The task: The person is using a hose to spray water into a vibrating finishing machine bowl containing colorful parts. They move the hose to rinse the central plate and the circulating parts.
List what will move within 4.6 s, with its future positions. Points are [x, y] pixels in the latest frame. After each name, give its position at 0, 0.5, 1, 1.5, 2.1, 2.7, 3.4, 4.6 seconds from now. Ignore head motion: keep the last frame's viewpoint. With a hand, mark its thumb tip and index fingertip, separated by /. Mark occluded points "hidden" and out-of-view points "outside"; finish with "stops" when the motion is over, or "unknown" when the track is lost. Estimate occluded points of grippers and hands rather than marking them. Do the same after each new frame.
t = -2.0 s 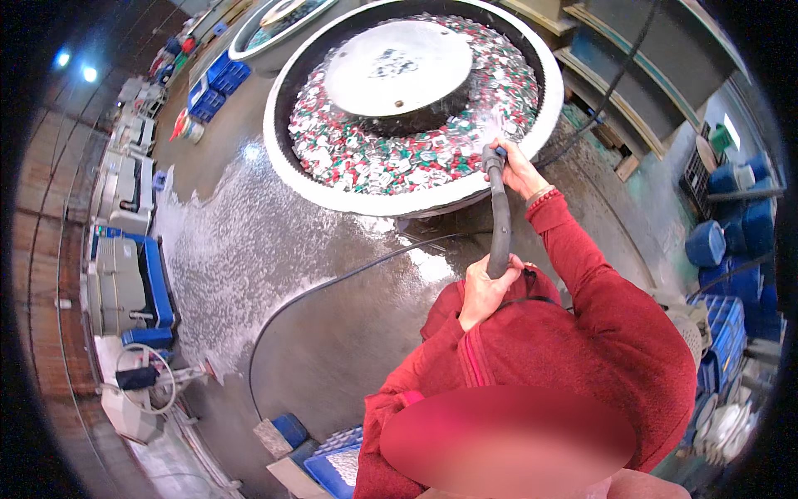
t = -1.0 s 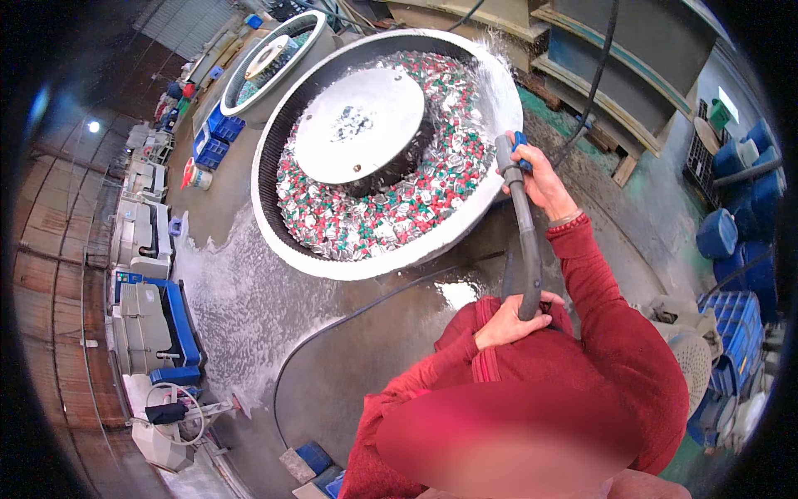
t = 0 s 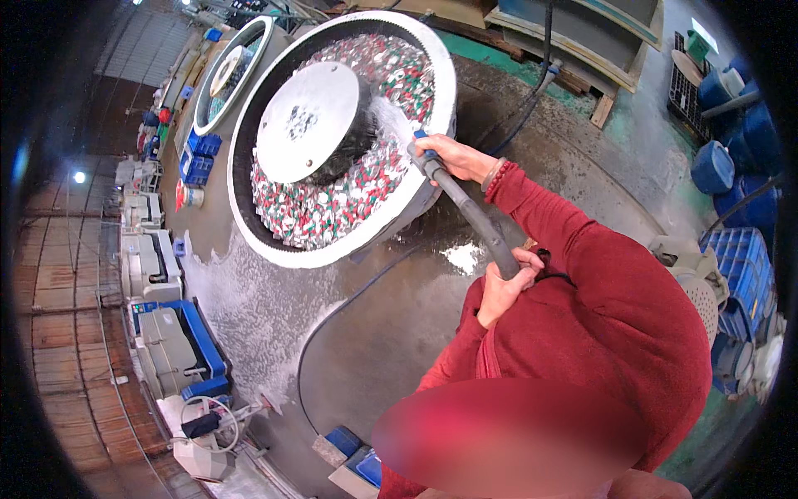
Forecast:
gray water hose with blue valve: [468, 208] [532, 74] [544, 44] [526, 41] [496, 92] [425, 229] [376, 297] [285, 334]
left hand: [534, 269]/[537, 263] [614, 129]/[617, 126] [619, 96]/[621, 93] [614, 91]/[616, 87] [580, 111]/[579, 108] [507, 245]/[506, 242] [415, 332]/[410, 328] [311, 374]/[310, 371]
right hand: [417, 147]/[423, 158] [473, 38]/[462, 44] [491, 8]/[464, 15] [480, 10]/[444, 18] [438, 77]/[425, 88] [349, 202]/[349, 202] [314, 253]/[319, 252] [251, 292]/[258, 288]

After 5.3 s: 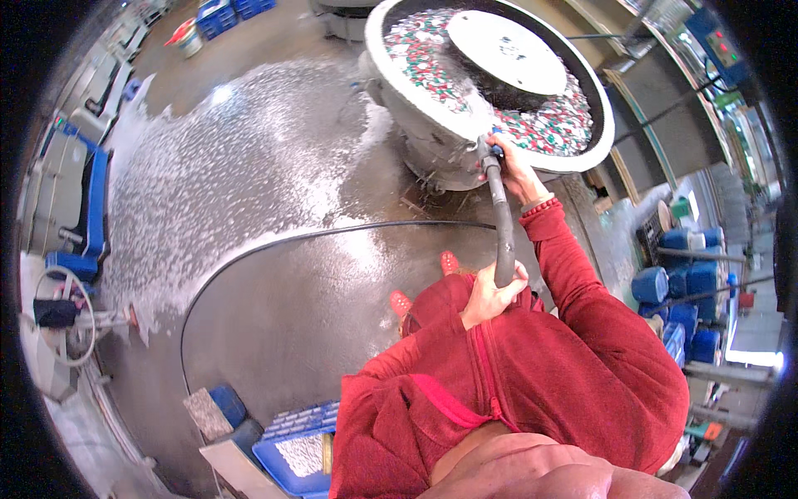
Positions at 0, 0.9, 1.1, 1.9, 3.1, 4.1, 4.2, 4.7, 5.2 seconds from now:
gray water hose with blue valve: [503, 215] [655, 196] [669, 185] [669, 133] [668, 121] [647, 94] [646, 90] [635, 71] [644, 115]
left hand: [523, 282]/[521, 278] [665, 230]/[662, 222] [679, 214]/[676, 204] [675, 146]/[672, 139] [673, 128]/[670, 135] [657, 106]/[652, 101] [656, 103]/[651, 99] [643, 78]/[639, 77] [648, 123]/[644, 121]
right hand: [491, 138]/[486, 141] [647, 298]/[632, 292] [662, 306]/[650, 297] [649, 252]/[648, 252] [642, 227]/[639, 230] [629, 185]/[626, 188] [624, 179]/[621, 182] [605, 128]/[601, 129] [612, 164]/[611, 166]

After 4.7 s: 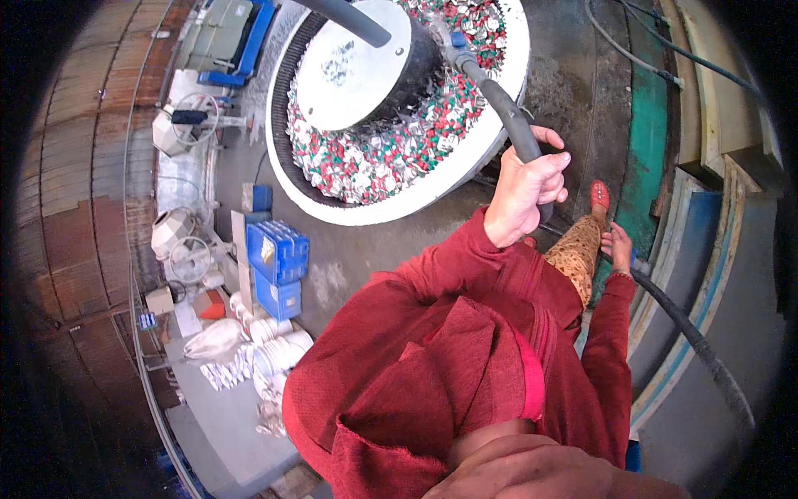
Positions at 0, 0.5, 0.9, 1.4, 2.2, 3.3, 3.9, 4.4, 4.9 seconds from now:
gray water hose with blue valve: [512, 119] [362, 221] [423, 210] [598, 121] [580, 72] [576, 53] [565, 51] [540, 197] [402, 298]
left hand: [567, 158]/[558, 146] [393, 246]/[393, 237] [446, 260]/[446, 249] [627, 190]/[622, 183] [596, 86]/[594, 82] [592, 77]/[592, 74] [583, 72]/[582, 67] [553, 228]/[554, 224] [414, 314]/[406, 303]
right hand: [614, 230]/[610, 226] [596, 287]/[593, 289] [603, 241]/[600, 240] [579, 241]/[594, 235] [601, 235]/[624, 231] [611, 225]/[630, 217] [606, 235]/[626, 225] [591, 249]/[602, 241] [593, 259]/[594, 257]

